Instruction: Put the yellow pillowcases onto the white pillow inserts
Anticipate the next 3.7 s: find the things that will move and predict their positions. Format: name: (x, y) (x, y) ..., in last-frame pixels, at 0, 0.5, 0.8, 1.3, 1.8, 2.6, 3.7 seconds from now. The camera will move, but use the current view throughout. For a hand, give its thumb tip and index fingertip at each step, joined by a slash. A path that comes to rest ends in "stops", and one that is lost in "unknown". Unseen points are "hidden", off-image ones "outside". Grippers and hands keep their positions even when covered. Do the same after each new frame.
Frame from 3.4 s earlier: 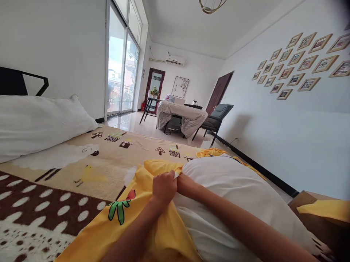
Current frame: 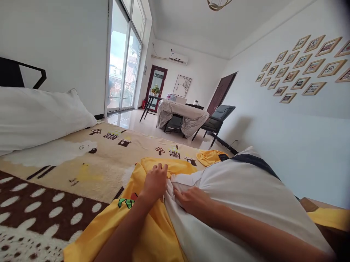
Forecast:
yellow pillowcase with flower print: (139, 218) (140, 208) (144, 215) (165, 181) (175, 193) (176, 195) (207, 199)
white pillow insert: (246, 204) (258, 210) (258, 217) (246, 206) (249, 205) stops
left hand: (162, 177)/(166, 172) (176, 173)/(174, 178) (191, 192)/(193, 197) (199, 207)/(194, 204) (140, 167)/(134, 177) (149, 168)/(147, 168) (184, 174)/(181, 170)
right hand: (182, 199)/(176, 195) (169, 240)/(166, 234) (176, 186)/(171, 189) (205, 152)/(205, 154) (195, 200)/(194, 185) (209, 234)/(200, 224) (186, 187)/(183, 177)

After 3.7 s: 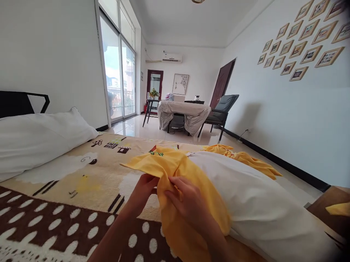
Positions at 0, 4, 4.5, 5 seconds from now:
left hand: (163, 176)/(165, 172) (142, 169)/(144, 167) (158, 185)/(158, 182) (169, 201)/(175, 199)
right hand: (166, 190)/(164, 179) (149, 210)/(146, 209) (153, 245)/(156, 245) (168, 194)/(175, 210)

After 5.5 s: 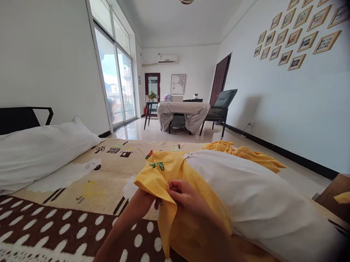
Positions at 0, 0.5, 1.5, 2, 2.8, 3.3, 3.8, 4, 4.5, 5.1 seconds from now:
right hand: (163, 192)/(171, 196) (168, 181)/(171, 186) (149, 206)/(154, 198) (155, 232)/(157, 234) (163, 191)/(161, 197) (161, 186)/(163, 196) (173, 191)/(176, 198) (171, 184)/(170, 190) (165, 190)/(171, 195) (168, 180)/(169, 186)

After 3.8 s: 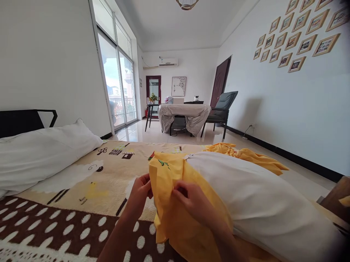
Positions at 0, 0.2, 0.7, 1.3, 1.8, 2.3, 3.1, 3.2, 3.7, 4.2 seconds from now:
left hand: (160, 178)/(157, 185) (170, 186)/(162, 194) (167, 190)/(165, 198) (164, 192)/(163, 193) (164, 185)/(167, 184) (142, 175)/(141, 175) (164, 182)/(160, 193) (166, 180)/(163, 192) (164, 178)/(160, 189) (168, 186)/(166, 191)
right hand: (175, 191)/(179, 199) (174, 185)/(173, 191) (169, 190)/(174, 196) (171, 181)/(172, 187) (166, 189)/(162, 185) (147, 213)/(152, 208) (167, 193)/(167, 199) (164, 197)/(163, 200) (164, 195)/(167, 197) (170, 188)/(171, 192)

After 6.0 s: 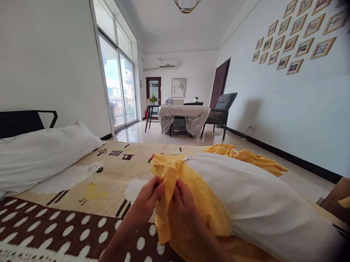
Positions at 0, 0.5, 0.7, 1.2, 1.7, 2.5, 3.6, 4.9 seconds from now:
left hand: (164, 183)/(162, 192) (168, 186)/(166, 195) (174, 191)/(173, 198) (172, 202)/(172, 205) (169, 183)/(165, 195) (166, 185)/(164, 196) (160, 178)/(161, 189) (164, 181)/(164, 193)
right hand: (170, 184)/(166, 189) (170, 187)/(174, 198) (172, 191)/(173, 195) (172, 184)/(173, 189) (168, 189)/(169, 192) (165, 196)/(166, 202) (167, 191)/(172, 198) (166, 192)/(171, 199)

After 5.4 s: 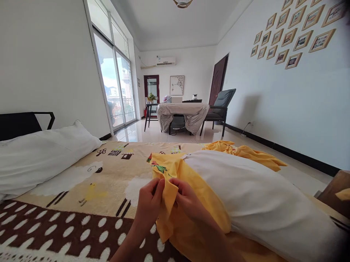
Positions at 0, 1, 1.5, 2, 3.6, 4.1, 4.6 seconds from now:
yellow pillowcase with flower print: (191, 204) (170, 205) (162, 215) (176, 220) (160, 217) (174, 219) (171, 214)
right hand: (166, 187)/(169, 194) (185, 184)/(196, 195) (195, 238)/(193, 236) (204, 198)/(213, 205) (190, 219)/(195, 221) (221, 224)/(238, 237) (181, 197)/(190, 199)

